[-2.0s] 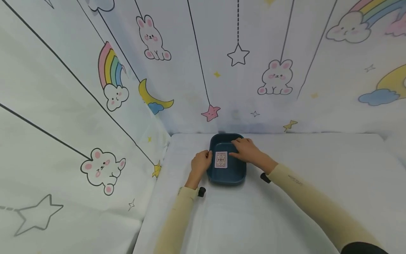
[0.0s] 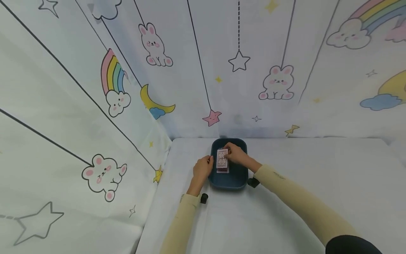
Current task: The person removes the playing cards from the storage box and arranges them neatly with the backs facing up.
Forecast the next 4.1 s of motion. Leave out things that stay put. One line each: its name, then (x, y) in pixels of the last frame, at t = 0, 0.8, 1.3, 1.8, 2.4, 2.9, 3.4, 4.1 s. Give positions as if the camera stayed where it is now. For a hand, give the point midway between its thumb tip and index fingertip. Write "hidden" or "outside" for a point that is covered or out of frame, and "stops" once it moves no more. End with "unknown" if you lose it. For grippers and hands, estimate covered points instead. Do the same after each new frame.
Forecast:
red-backed playing card: (222, 158) (231, 155) (238, 155) (248, 154) (261, 161) (264, 166) stops
right hand: (226, 152) (235, 149) (242, 149) (252, 148) (265, 155) (267, 160) (268, 162) (267, 154)

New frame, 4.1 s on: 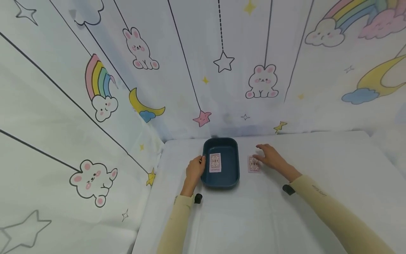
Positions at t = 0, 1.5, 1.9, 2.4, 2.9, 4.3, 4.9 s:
right hand: (257, 151) (227, 152) (218, 155) (216, 159) (217, 160) (219, 155) (219, 152)

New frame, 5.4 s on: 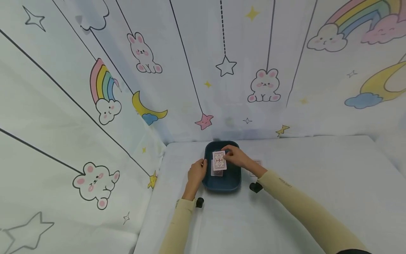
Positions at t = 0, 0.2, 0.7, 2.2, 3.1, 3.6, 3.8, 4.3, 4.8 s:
red-backed playing card: (219, 160) (221, 160) (228, 158) (253, 158) (267, 163) (271, 166) stops
right hand: (224, 154) (226, 154) (233, 152) (258, 152) (272, 157) (276, 159) (276, 160) stops

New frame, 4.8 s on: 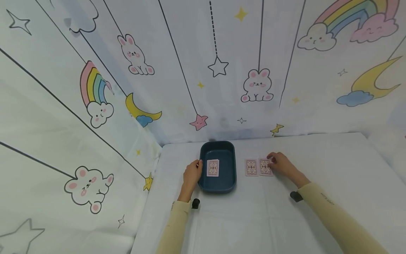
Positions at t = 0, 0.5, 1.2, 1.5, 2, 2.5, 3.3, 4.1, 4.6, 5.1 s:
right hand: (270, 162) (269, 159) (242, 157) (233, 157) (219, 160) (209, 161) (212, 165) (213, 161) (212, 156) (212, 157)

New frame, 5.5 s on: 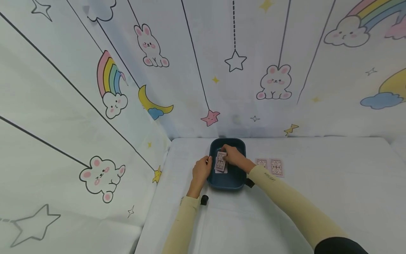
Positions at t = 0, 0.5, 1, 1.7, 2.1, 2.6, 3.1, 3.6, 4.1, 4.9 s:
red-backed playing card: (221, 162) (222, 161) (226, 163) (236, 161) (242, 161) (251, 161) (259, 160) (265, 160) (273, 163) (288, 168)
right hand: (224, 154) (225, 152) (228, 154) (238, 153) (245, 152) (254, 152) (262, 152) (270, 152) (277, 154) (292, 159)

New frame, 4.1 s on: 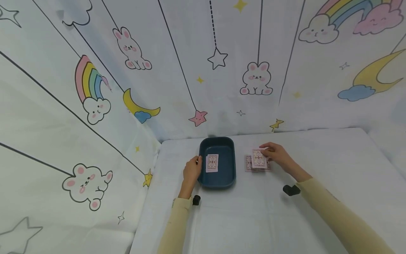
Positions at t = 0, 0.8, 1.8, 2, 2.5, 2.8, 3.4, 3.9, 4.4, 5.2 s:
red-backed playing card: (259, 159) (274, 163) (279, 162) stops
right hand: (263, 150) (278, 154) (283, 155) (283, 155) (283, 155) (280, 152) (262, 152) (240, 151) (219, 152) (214, 159)

